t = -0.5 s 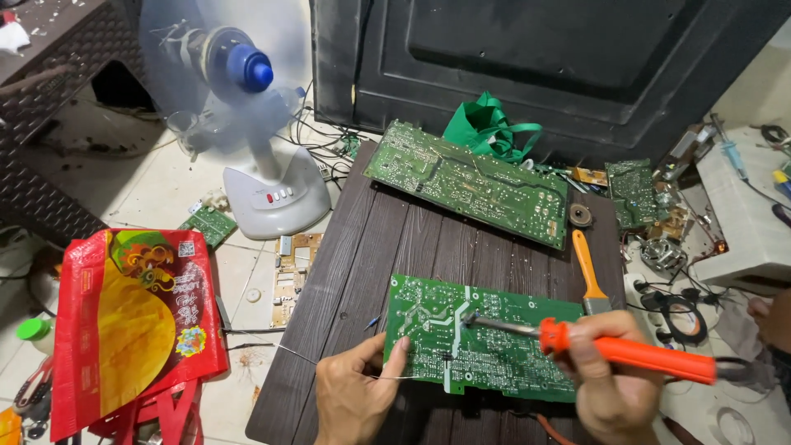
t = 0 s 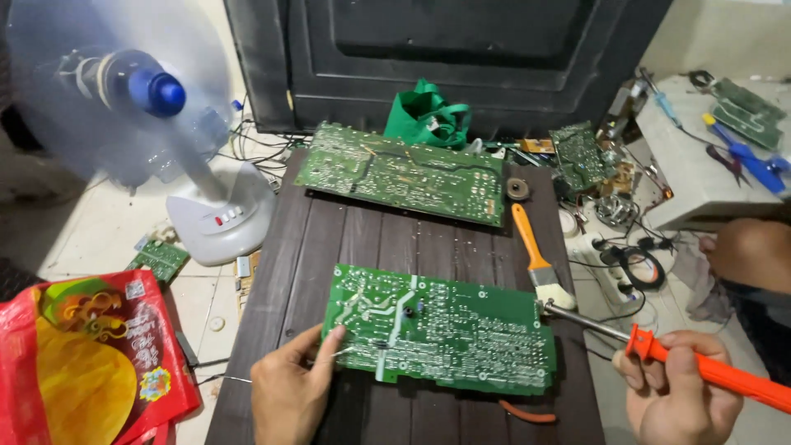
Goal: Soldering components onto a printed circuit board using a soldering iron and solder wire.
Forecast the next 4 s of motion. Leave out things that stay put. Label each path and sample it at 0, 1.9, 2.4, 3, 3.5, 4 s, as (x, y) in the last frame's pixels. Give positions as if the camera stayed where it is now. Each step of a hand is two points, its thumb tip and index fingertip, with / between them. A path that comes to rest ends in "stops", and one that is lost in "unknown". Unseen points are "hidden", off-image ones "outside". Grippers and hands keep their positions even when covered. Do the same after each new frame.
orange-handled soldering iron: (674, 356) (623, 342) (505, 347) (481, 395) (467, 402) (472, 379)
green circuit board with white stripe: (439, 330) (459, 341) (430, 348) (433, 340) (439, 339) (438, 336)
thin silver solder wire: (247, 381) hidden (277, 297) stops
left hand: (339, 334)/(337, 336) (335, 346)/(352, 303) (353, 344)/(355, 311) (344, 337)/(351, 301) (346, 338)/(354, 306) (342, 333)/(353, 298)
right hand: (670, 346)/(662, 350) (649, 351)/(630, 338) (495, 345)/(491, 338) (478, 402)/(475, 405) (467, 421)/(464, 414) (476, 393)/(483, 391)

